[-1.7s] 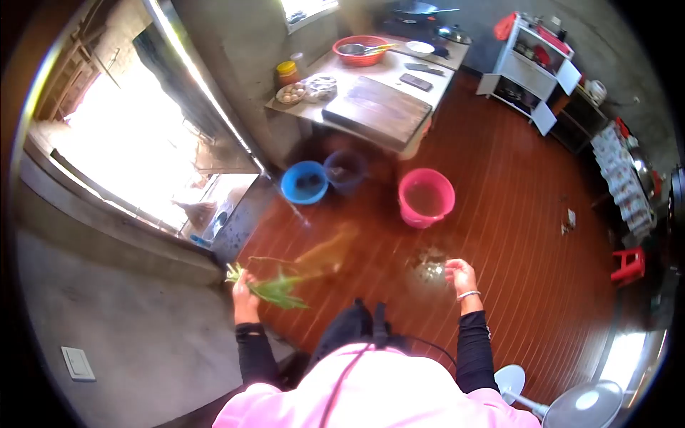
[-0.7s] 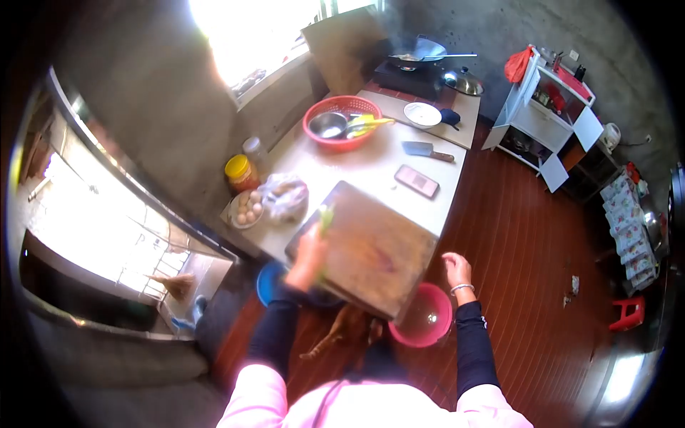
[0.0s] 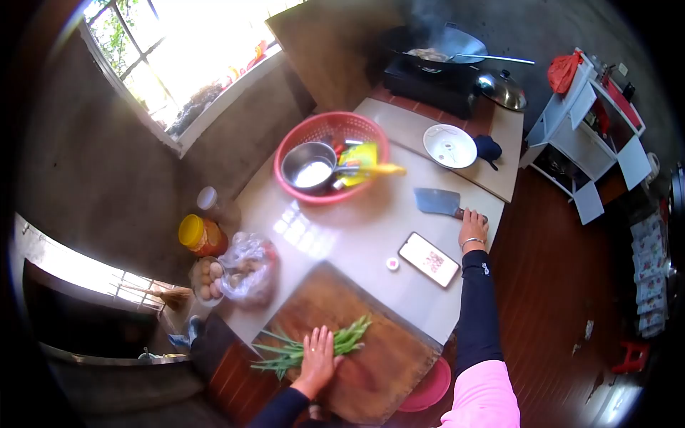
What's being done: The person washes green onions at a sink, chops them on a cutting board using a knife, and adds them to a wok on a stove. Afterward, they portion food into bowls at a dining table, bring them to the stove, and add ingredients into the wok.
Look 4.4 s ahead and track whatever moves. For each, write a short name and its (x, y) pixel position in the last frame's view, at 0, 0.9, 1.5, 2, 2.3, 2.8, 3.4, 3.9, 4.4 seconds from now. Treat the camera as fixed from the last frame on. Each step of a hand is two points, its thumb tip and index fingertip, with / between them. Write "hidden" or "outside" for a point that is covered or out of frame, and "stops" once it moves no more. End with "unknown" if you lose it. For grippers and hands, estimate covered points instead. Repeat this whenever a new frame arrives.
cleaver with wooden handle: (444, 203) (431, 354) (391, 359) (361, 362) (332, 372) (334, 378) (371, 402) (364, 385) (360, 366)
left hand: (342, 355)/(329, 330) (332, 364)/(322, 329) (321, 357)/(323, 338) (317, 358)/(315, 336) (312, 356)/(314, 345) (297, 340)/(297, 334) (353, 360)/(346, 340) (334, 371)/(341, 357) (334, 368)/(341, 356)
right hand: (468, 220)/(468, 209) (407, 385)/(413, 385) (383, 388)/(396, 381) (355, 392)/(368, 382) (334, 398)/(345, 388) (330, 407)/(343, 398) outside/(375, 423) (349, 417)/(366, 409) (350, 394)/(364, 386)

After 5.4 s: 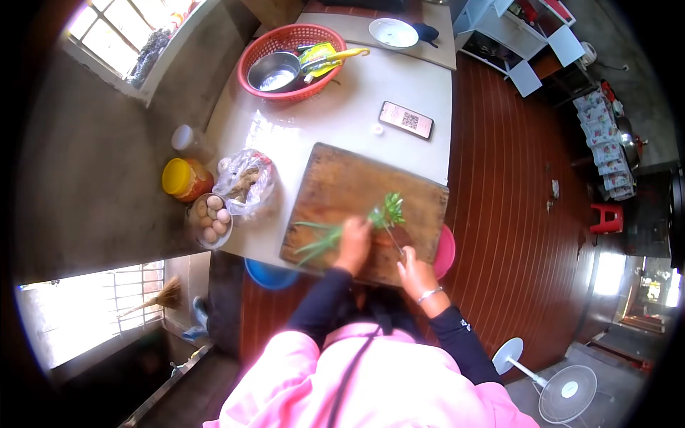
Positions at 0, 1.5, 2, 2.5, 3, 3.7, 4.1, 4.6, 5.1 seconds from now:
bunch of green onions: (360, 224) (371, 222) (381, 220) (379, 222) (381, 221) stops
cleaver with wooden handle: (394, 238) (387, 245) (385, 230) (374, 250) (385, 246) (382, 246) (364, 246) (372, 258) (379, 247)
left hand: (367, 227)/(369, 223) (365, 231)/(363, 226) (373, 237)/(365, 230) (359, 240)/(359, 232) (370, 237)/(364, 220) (365, 237)/(364, 233) (354, 245)/(355, 241) (355, 246)/(355, 241) (361, 245)/(361, 238)
right hand: (400, 263)/(407, 250) (397, 267)/(403, 255) (395, 258)/(401, 245) (390, 274)/(394, 264) (394, 266)/(400, 252) (393, 268)/(399, 254) (384, 268)/(388, 261) (390, 282)/(394, 272) (390, 273)/(396, 259)

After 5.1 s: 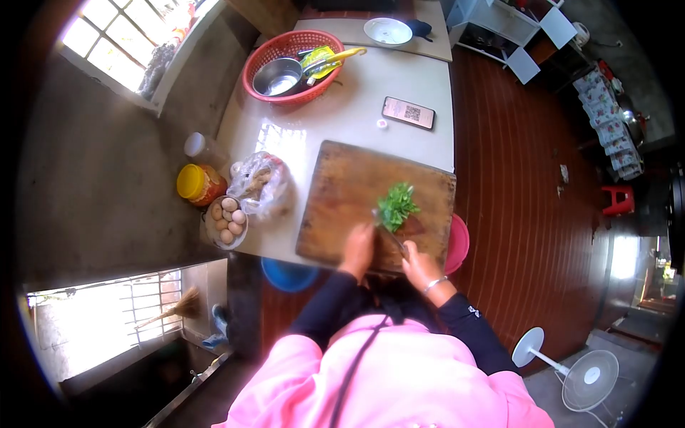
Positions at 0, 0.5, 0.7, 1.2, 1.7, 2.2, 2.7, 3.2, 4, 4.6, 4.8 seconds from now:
bunch of green onions: (396, 208) (393, 210) (394, 210) (395, 209) (392, 210) (395, 209) (392, 213) (393, 212) (383, 224) (375, 219) (370, 216)
cleaver with wooden handle: (391, 233) (381, 237) (387, 235) (376, 240) (380, 248) (387, 238) (379, 246) (375, 241) (396, 213) (390, 215) (403, 210)
left hand: (374, 234)/(373, 227) (369, 241)/(368, 237) (368, 247)/(364, 240) (363, 246)/(364, 243) (358, 248)/(357, 245) (356, 236)/(355, 235) (356, 243)/(356, 240) (359, 237)/(358, 237) (374, 239)/(374, 233) (356, 193)/(386, 191) (366, 210)/(384, 209)
right hand: (404, 259)/(408, 244) (398, 259)/(401, 247) (404, 262)/(406, 247) (397, 260)/(399, 246) (404, 272)/(405, 258) (400, 264)/(405, 248) (396, 273)/(400, 256) (393, 264)/(394, 248) (417, 238)/(418, 222) (409, 250)/(406, 240) (416, 243)/(415, 236)

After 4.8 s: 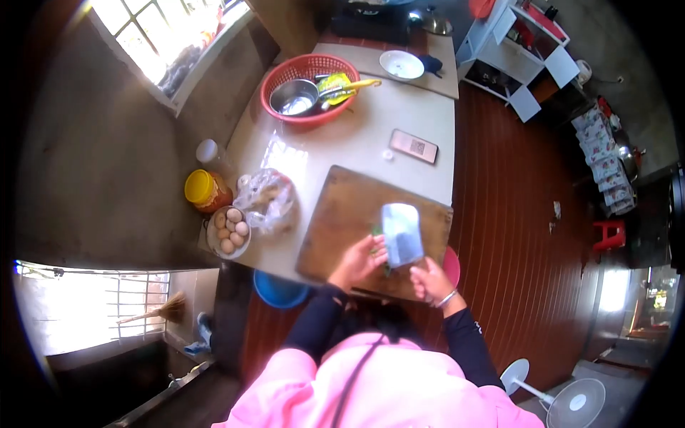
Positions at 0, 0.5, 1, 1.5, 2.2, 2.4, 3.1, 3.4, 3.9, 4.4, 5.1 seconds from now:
bunch of green onions: (378, 235) (378, 235) (382, 235) (379, 242) (512, 298) (541, 310) (571, 260) (574, 214) (551, 136) (480, 73) outside
cleaver with wooden handle: (404, 238) (425, 270) (394, 254) (388, 252) (495, 299) (522, 313) (564, 272) (574, 224) (563, 139) (506, 66) outside
left hand: (369, 234)/(386, 235) (375, 236)/(371, 220) (393, 247)/(383, 221) (390, 244)/(382, 224) (498, 290)/(501, 276) (526, 304)/(530, 291) (569, 260)/(571, 250) (576, 213)/(577, 203) (559, 132)/(557, 123) (501, 59)/(495, 50) outside
right hand: (413, 269)/(413, 262) (418, 299)/(424, 294) (382, 284)/(389, 281) (379, 286)/(385, 275) (479, 328)/(484, 322) (507, 338)/(510, 332) (554, 292)/(556, 287) (568, 244)/(569, 242) (565, 162)/(564, 157) (520, 88)/(514, 83) outside

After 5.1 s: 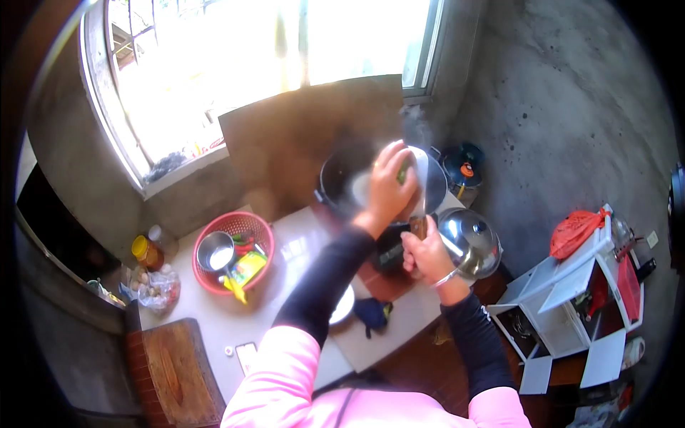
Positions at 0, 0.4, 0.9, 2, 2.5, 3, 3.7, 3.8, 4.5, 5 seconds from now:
bunch of green onions: (404, 171) (395, 147) (380, 186) stops
cleaver with wooden handle: (417, 187) (414, 149) (416, 153) (386, 145) (211, 305) (190, 355) (170, 351) (171, 349) (177, 350) (177, 350)
left hand: (410, 169)/(408, 151) (405, 137)/(402, 126) (386, 141)/(381, 135) (216, 290)/(220, 290) (163, 373)/(162, 374) (159, 369)/(157, 368) (184, 404)/(183, 403) (188, 400)/(187, 398) (234, 328)/(234, 326) (352, 335)/(358, 332)
right hand: (404, 234)/(412, 224) (417, 171)/(418, 167) (425, 173)/(424, 168) (402, 181)/(399, 167) (223, 341)/(219, 329) (194, 376)/(194, 367) (178, 357)/(170, 354) (179, 355)/(172, 351) (235, 349)/(233, 344) (361, 346)/(364, 344)

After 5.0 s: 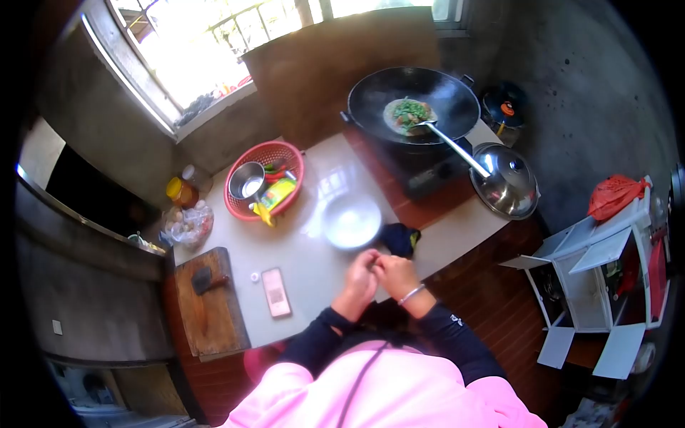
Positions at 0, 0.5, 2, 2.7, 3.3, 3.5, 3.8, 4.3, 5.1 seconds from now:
left hand: (368, 255)/(374, 252) (413, 260)/(419, 257) (439, 91)/(436, 88) (522, 237)/(526, 230) (523, 303)/(523, 298) (515, 300)/(514, 294) (504, 329)/(501, 331) (544, 381)/(537, 382) (554, 404)/(551, 402)
right hand: (374, 267)/(379, 265) (441, 271)/(444, 266) (481, 376)/(482, 372) outside outside outside outside (548, 426)/(550, 423) unknown

